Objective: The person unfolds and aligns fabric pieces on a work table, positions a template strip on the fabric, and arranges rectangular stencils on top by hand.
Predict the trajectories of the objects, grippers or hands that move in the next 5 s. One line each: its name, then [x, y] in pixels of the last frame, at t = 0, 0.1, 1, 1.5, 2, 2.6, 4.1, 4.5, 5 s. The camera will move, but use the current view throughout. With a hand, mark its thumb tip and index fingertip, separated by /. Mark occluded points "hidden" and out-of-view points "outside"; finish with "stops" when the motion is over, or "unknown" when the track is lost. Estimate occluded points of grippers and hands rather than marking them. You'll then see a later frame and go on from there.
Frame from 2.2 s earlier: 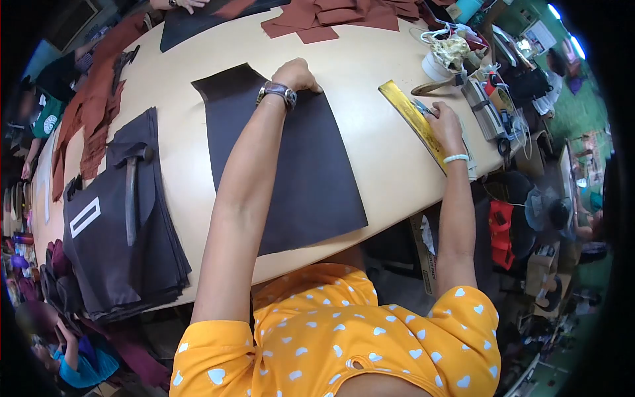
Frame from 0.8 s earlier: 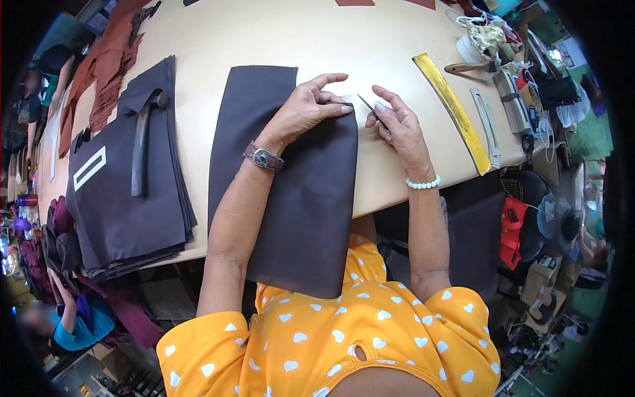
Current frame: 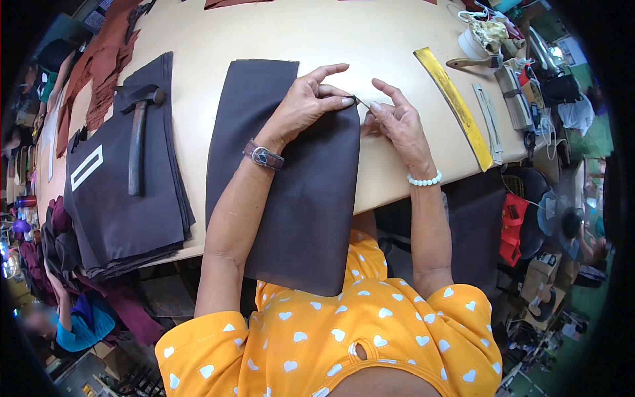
dark brown fabric panel: [293, 181] [292, 181] [291, 182] [287, 183] [279, 198] [277, 166] [291, 182] [311, 184] [334, 172]
black thread snips: [370, 109] [370, 110] [369, 109] [452, 85] [465, 105] stops
left hand: [350, 101]/[347, 68] [350, 101]/[347, 69] [352, 101]/[348, 70] [349, 99]/[347, 69] [331, 79]/[326, 54] [228, 166]/[219, 163] [207, 190]/[194, 161] [210, 194]/[194, 164] [246, 179]/[219, 152]
right hand: [372, 105]/[373, 87] [371, 105]/[373, 87] [371, 105]/[374, 86] [451, 83]/[462, 81] [351, 124]/[375, 83] [267, 167]/[261, 132] [437, 121]/[442, 105] [456, 127]/[464, 102] [472, 127]/[484, 118]

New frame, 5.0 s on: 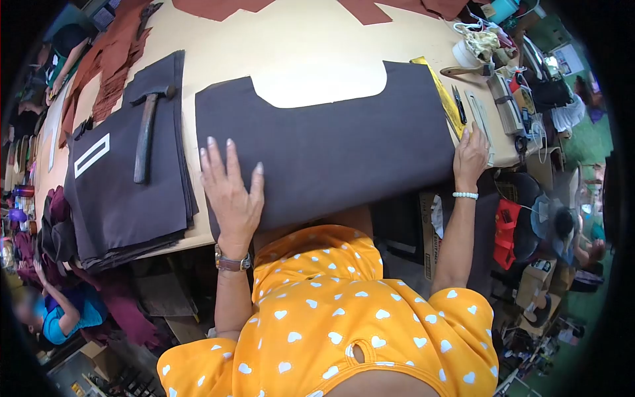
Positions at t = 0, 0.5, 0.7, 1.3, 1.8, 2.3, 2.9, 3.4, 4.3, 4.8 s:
yellow template strip: [446, 101] [446, 100] [447, 101] [403, 58] [327, 125] stops
left hand: [252, 171]/[228, 143] [268, 169]/[238, 142] [269, 169]/[239, 143] [268, 171]/[238, 146] [263, 173]/[225, 145] [262, 174]/[239, 141] [262, 171]/[243, 140] [262, 170]/[248, 142] [262, 171]/[259, 147] [263, 171]/[259, 149]
right hand: [464, 130]/[475, 121] [458, 129]/[476, 119] [457, 133]/[477, 120] [443, 115]/[460, 85] [412, 126]/[430, 109] [417, 126]/[419, 107] [418, 125]/[420, 107] [414, 126]/[419, 108] [410, 127]/[409, 113] [405, 127]/[402, 118]

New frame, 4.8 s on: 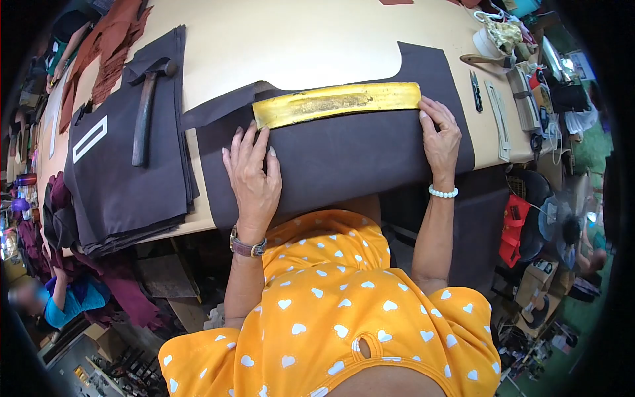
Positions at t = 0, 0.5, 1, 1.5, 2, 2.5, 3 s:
pale rectangular slotted stencil: [499, 119] [499, 119] [503, 113] [503, 114] [539, 107] [347, 130] [330, 128]
left hand: [269, 152]/[265, 128] [289, 139]/[287, 111] [289, 134]/[288, 109] [291, 134]/[287, 111] [292, 126]/[291, 114] [278, 124]/[277, 92] [290, 137]/[280, 89]
right hand: [424, 113]/[421, 103] [458, 111]/[459, 105] [505, 142]/[508, 141] [505, 140]/[506, 142] [532, 134]/[538, 128] [405, 122]/[414, 99] [399, 121]/[409, 99]

